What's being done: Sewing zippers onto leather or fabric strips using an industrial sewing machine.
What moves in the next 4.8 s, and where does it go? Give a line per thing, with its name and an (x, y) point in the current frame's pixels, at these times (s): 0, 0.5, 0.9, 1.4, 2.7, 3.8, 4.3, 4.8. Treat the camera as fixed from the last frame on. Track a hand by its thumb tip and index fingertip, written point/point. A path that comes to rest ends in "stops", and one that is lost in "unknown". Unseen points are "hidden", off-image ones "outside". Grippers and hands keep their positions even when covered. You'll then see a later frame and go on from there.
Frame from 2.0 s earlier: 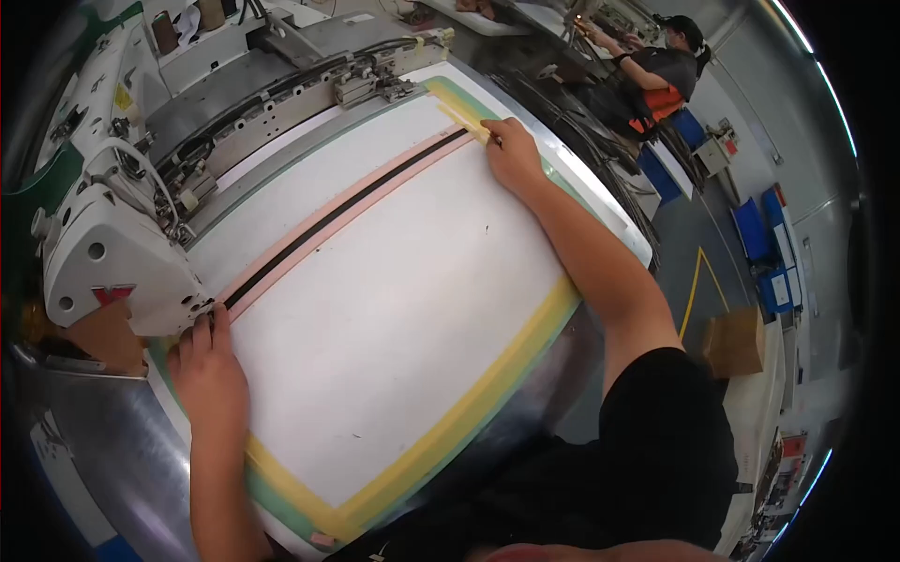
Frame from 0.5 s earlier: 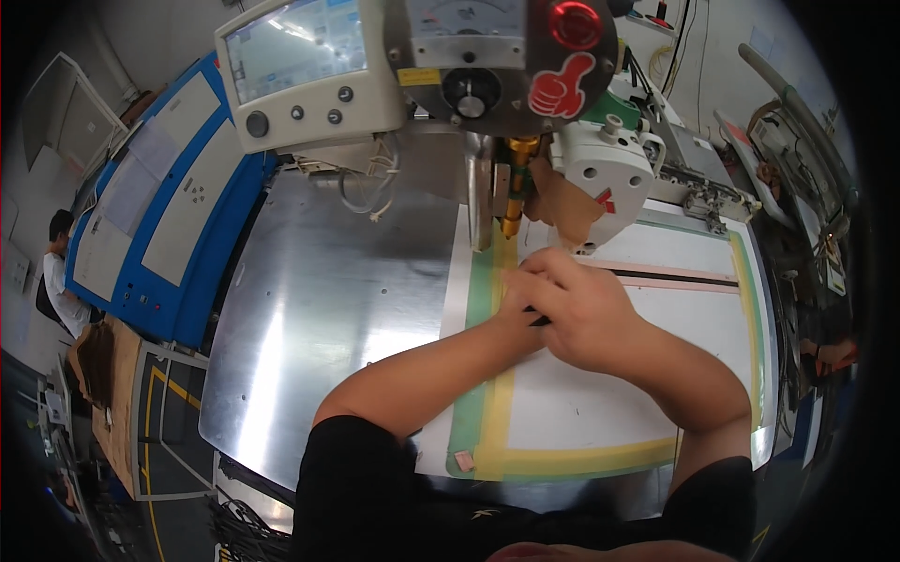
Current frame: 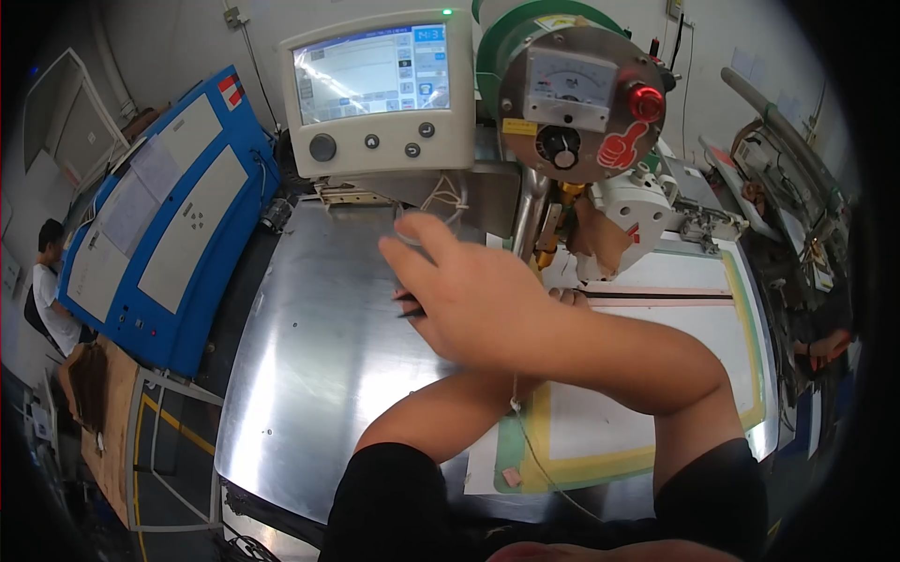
black thread snips on a cord: (411, 305) (607, 333) (605, 329) (590, 327) (590, 321) (586, 325) (582, 323) (591, 316)
left hand: (577, 323)/(574, 305) (578, 327)/(574, 319) (564, 332)/(563, 291) stops
right hand: (419, 298)/(397, 248) (608, 338)/(612, 332) (609, 329)/(607, 309) (602, 328)/(596, 313) (603, 320)/(598, 311) (598, 325)/(589, 300) (598, 324)/(593, 310) (603, 321)/(592, 296)

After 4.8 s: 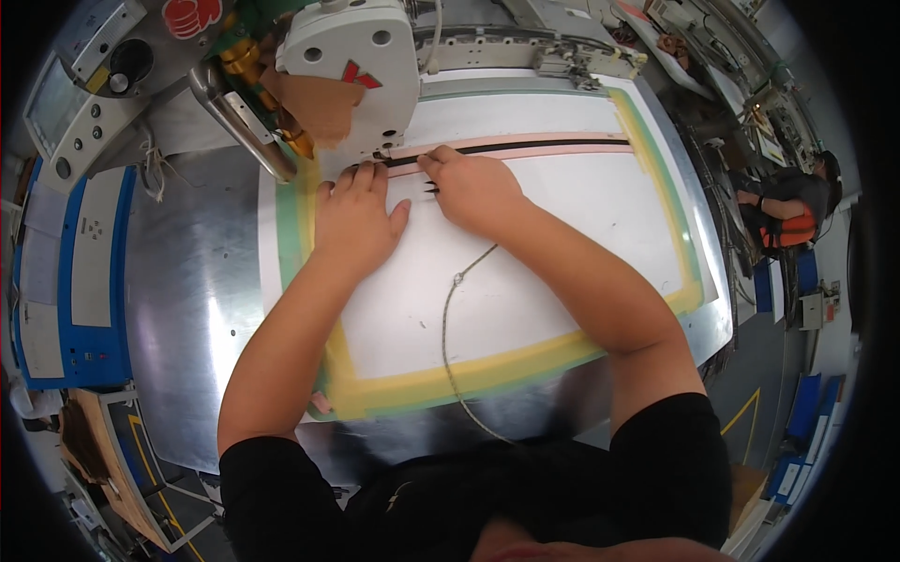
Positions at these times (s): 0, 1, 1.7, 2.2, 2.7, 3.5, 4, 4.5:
black strap with metal clasp: (506, 146) (440, 154) (404, 156) (383, 160) (350, 172) (307, 183) (283, 189) (269, 194)
white template board with yellow and green tape edges: (492, 253) (443, 255) (404, 260) (397, 261) (369, 269) (344, 269) (324, 274) (312, 274)
black thread snips on a cord: (432, 187) (446, 178) (431, 178) (473, 168) (440, 177) (438, 179) (417, 192) (407, 194)
left hand: (398, 204)/(378, 165) (383, 205)/(358, 169) unknown
right hand: (447, 189)/(429, 162) (463, 177)/(449, 158) (448, 181)/(433, 154) (488, 170)/(465, 153) (457, 176)/(445, 163) (454, 182)/(435, 156) (423, 202)/(418, 177) (418, 200)/(405, 173)

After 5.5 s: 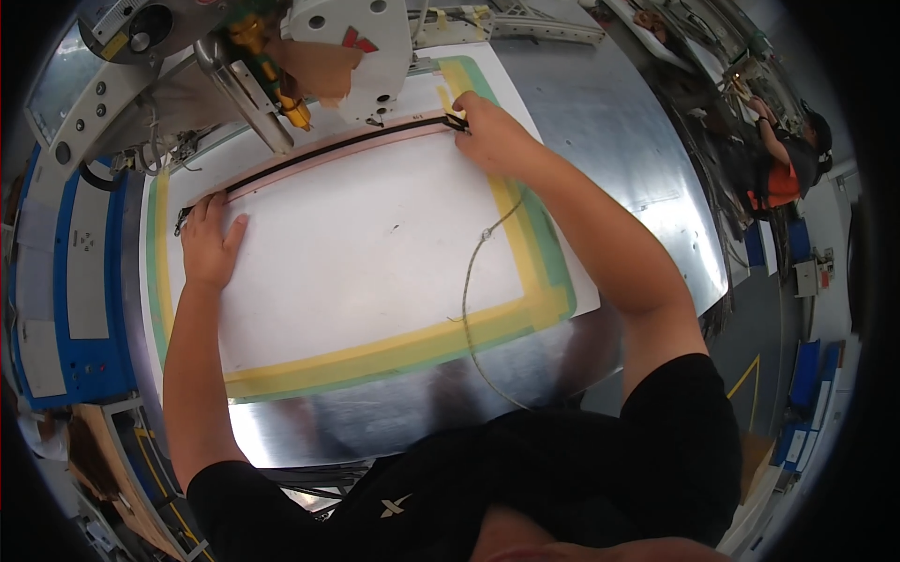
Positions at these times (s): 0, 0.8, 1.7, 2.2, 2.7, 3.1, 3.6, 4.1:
black strap with metal clasp: (330, 148) (315, 151) (339, 142) (415, 123) (476, 111) (500, 110) (496, 109) (492, 110)
white template board with yellow and green tape edges: (359, 239) (354, 240) (360, 230) (427, 220) (476, 215) stops
black thread snips on a cord: (457, 122) (450, 109) (469, 131) (557, 122) (503, 116) (438, 130) (415, 151) (415, 157)
left hand: (241, 218)/(221, 193) (242, 213)/(222, 189) (259, 201)/(228, 193) (299, 188)/(275, 164) (392, 180)/(369, 135) (385, 173)/(366, 137) (386, 168)/(368, 134) (387, 166)/(369, 134)
right hand: (465, 133)/(459, 112) (459, 115)/(454, 98) (484, 132)/(466, 118) (552, 123)/(546, 109) (505, 120)/(507, 119) (437, 137)/(439, 121) (426, 150)/(423, 138) (424, 159)/(418, 148)

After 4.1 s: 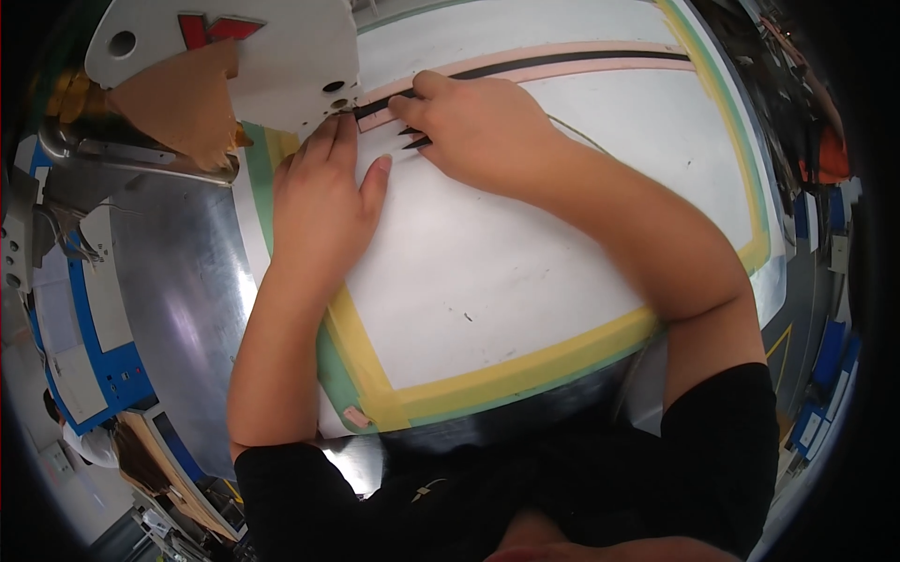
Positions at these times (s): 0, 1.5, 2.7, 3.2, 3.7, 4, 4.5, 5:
black strap with metal clasp: (523, 63) (518, 64) (522, 61) (474, 70) (404, 89) (387, 96) (349, 113) (316, 130)
white template board with yellow and green tape edges: (509, 218) (510, 220) (499, 189) (477, 193) (429, 201) (420, 206) (395, 211) (371, 222)
black thread snips on a cord: (416, 139) (412, 139) (461, 104) (414, 120) (441, 114) (416, 123) (461, 107) (418, 125)
left hand: (377, 159)/(347, 118) (378, 162)/(343, 118) (366, 161)/(331, 118) (359, 163)/(330, 122) (358, 167)/(317, 128) (379, 162)/(337, 117) (367, 167)/(321, 125) (385, 163)/(337, 118)
right hand: (429, 141)/(420, 126) (430, 137)/(418, 121) (468, 115)/(446, 88) (435, 120)/(411, 103) (461, 108)/(442, 93) (436, 125)/(410, 93) (482, 111)/(452, 82) (435, 130)/(410, 96)

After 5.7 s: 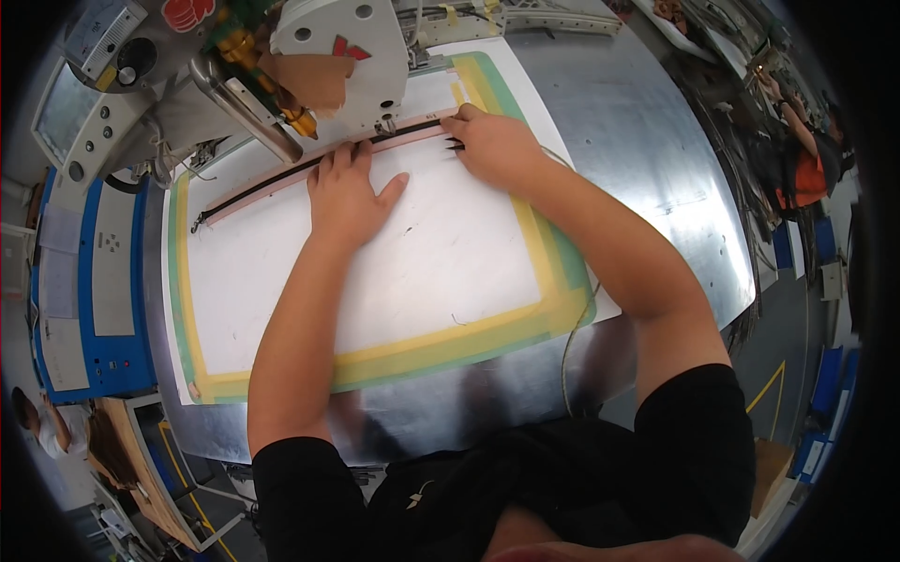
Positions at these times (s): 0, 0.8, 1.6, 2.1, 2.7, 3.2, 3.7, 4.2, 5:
black strap with metal clasp: (312, 164) (286, 173) (286, 177) (269, 184) (279, 297) (278, 305) (276, 296) (264, 334) (180, 513)
white template board with yellow and green tape edges: (359, 242) (334, 252) (316, 264) stops
black thread snips on a cord: (456, 145) (426, 160) (429, 165) (426, 164) (403, 165) (377, 164) (476, 181) (479, 182) (493, 159)
left hand: (397, 178)/(364, 141) (398, 183)/(363, 144) (183, 231)/(173, 230) (143, 236)/(148, 240) (197, 430)/(204, 424) (198, 427)/(206, 420) (224, 370)/(209, 365) (269, 350)/(261, 339) (187, 503)/(186, 501)
right hand: (465, 149)/(453, 127) (433, 166)/(423, 140) (435, 170)/(428, 149) (434, 171)/(423, 150) (411, 175)/(403, 154) (400, 175)/(389, 164) (475, 189)/(466, 170) (477, 190)/(464, 169) (488, 165)/(478, 145)

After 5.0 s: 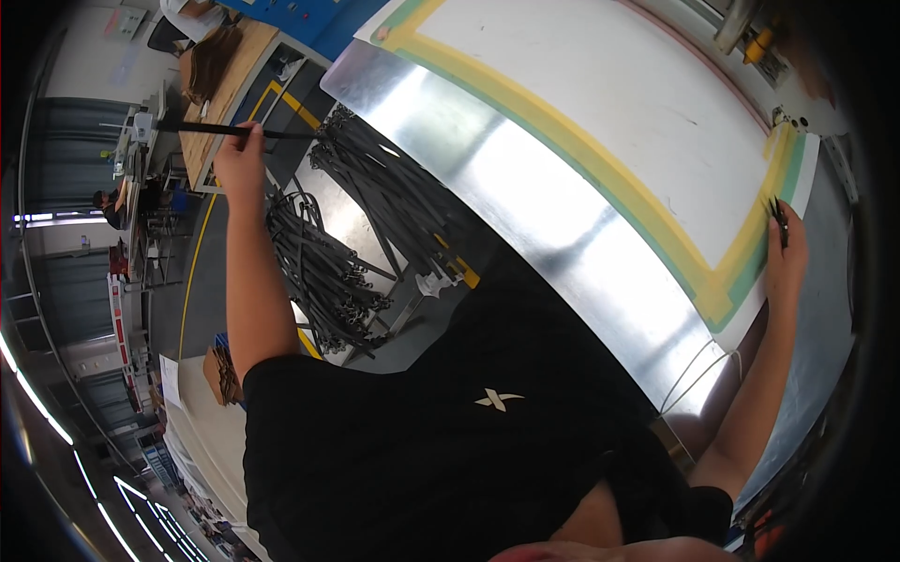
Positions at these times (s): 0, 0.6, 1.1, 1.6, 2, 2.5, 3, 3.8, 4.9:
black thread snips on a cord: (780, 222) (784, 226) (786, 226) (793, 227) (793, 223) (793, 224) (789, 224) (799, 226) (799, 228)
black strap with metal clasp: hidden hidden hidden hidden hidden (350, 286) (333, 272) (301, 261) (298, 291)
left hand: (259, 128)/(259, 128) (367, 223)/(362, 219) (367, 215)/(372, 224) (334, 288)/(331, 280) (357, 303)/(367, 290) (351, 301)/(359, 293) (346, 284)/(337, 276) (302, 281)/(294, 283) (255, 299)/(262, 293)
right hand: (777, 220)/(781, 203) (779, 221)/(785, 205) (782, 223)/(786, 204) (787, 223)/(791, 205) (786, 221)/(791, 203) (786, 220)/(790, 203) (784, 220)/(788, 202) (791, 221)/(797, 207) (792, 221)/(800, 207)

